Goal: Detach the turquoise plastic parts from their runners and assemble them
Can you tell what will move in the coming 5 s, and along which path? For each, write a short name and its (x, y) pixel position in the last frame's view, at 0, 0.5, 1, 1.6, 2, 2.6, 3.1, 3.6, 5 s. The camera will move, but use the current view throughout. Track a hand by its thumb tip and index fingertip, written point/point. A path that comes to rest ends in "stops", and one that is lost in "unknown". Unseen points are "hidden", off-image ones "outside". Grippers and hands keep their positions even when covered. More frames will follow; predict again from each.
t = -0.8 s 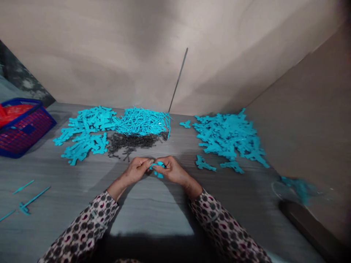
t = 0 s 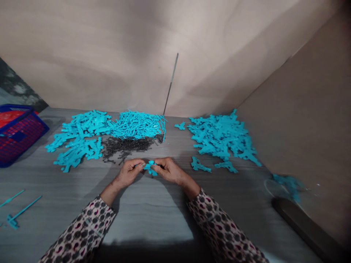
turquoise plastic toy gun body: (150, 168) (150, 173) (152, 171) (150, 162) (148, 160) (151, 156) (153, 161) (154, 159) (153, 161)
left hand: (146, 164)/(144, 171) (153, 176)/(145, 182) (151, 169)/(145, 178) (149, 160)/(148, 167) (149, 158)/(146, 167) (148, 157)/(145, 165) (149, 160)/(143, 170) stops
right hand: (151, 167)/(156, 174) (149, 171)/(156, 179) (150, 165)/(155, 174) (155, 156)/(159, 167) (152, 159)/(159, 169) (156, 155)/(161, 166) (152, 159)/(157, 167) (153, 160)/(158, 167) (152, 159)/(153, 164)

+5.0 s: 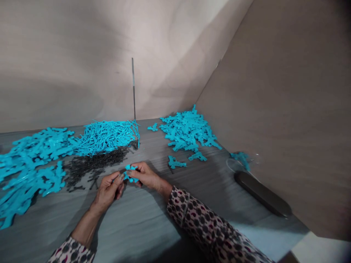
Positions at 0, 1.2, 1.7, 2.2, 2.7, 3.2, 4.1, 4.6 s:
turquoise plastic toy gun body: (129, 174) (129, 174) (130, 178) (129, 180) (130, 181) (130, 181) (132, 174) (127, 168)
left hand: (124, 175)/(120, 186) (124, 175)/(122, 185) (127, 177)/(122, 188) (129, 178)/(121, 190) (128, 181)/(123, 191) (126, 176)/(120, 189) (123, 178)/(126, 171) (122, 175)/(125, 178)
right hand: (126, 172)/(129, 177) (131, 171)/(135, 176) (131, 176)/(134, 179) (130, 180)/(132, 181) (130, 184)/(131, 183) (129, 179)/(134, 183) (130, 170)/(135, 174) (131, 177)/(128, 166)

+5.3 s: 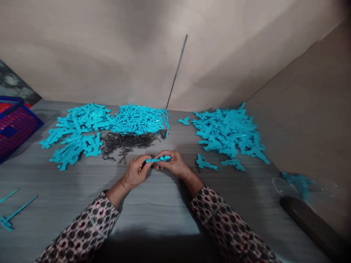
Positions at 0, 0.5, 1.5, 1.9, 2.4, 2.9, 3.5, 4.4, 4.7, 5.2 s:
turquoise plastic toy gun body: (159, 159) (159, 161) (156, 163) (155, 163) (156, 162) (154, 164) (152, 165) (154, 162) (154, 160) (153, 163)
left hand: (151, 162)/(153, 162) (151, 163)/(153, 164) (150, 162)/(149, 157) (147, 162)/(149, 157) (147, 159)/(150, 159) (146, 160)/(150, 159) (145, 161)/(148, 163) (143, 160)/(144, 162) (142, 158)/(142, 159) (146, 159)/(149, 159)

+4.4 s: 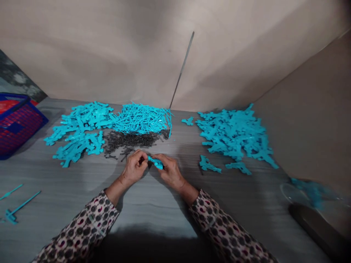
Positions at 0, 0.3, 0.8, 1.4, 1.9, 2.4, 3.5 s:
left hand: (145, 160)/(146, 162) (144, 158)/(144, 159) (148, 159)/(151, 159) (147, 159)/(149, 163) (150, 160)/(152, 152) (151, 161)/(152, 159) (151, 165)/(150, 160)

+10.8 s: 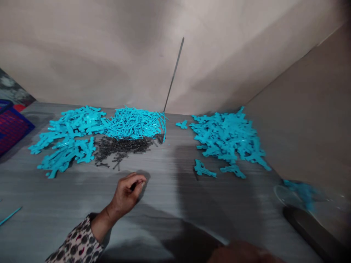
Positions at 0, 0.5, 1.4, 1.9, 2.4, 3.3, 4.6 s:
turquoise plastic toy gun body: hidden hidden (148, 168) (148, 173) (147, 173) (144, 170) (147, 185)
left hand: (143, 182)/(146, 185) (142, 182)/(146, 183) (142, 172)/(142, 165) (143, 174)/(145, 173) (143, 173)/(143, 174) (144, 174)/(143, 171) (145, 186)/(146, 193)

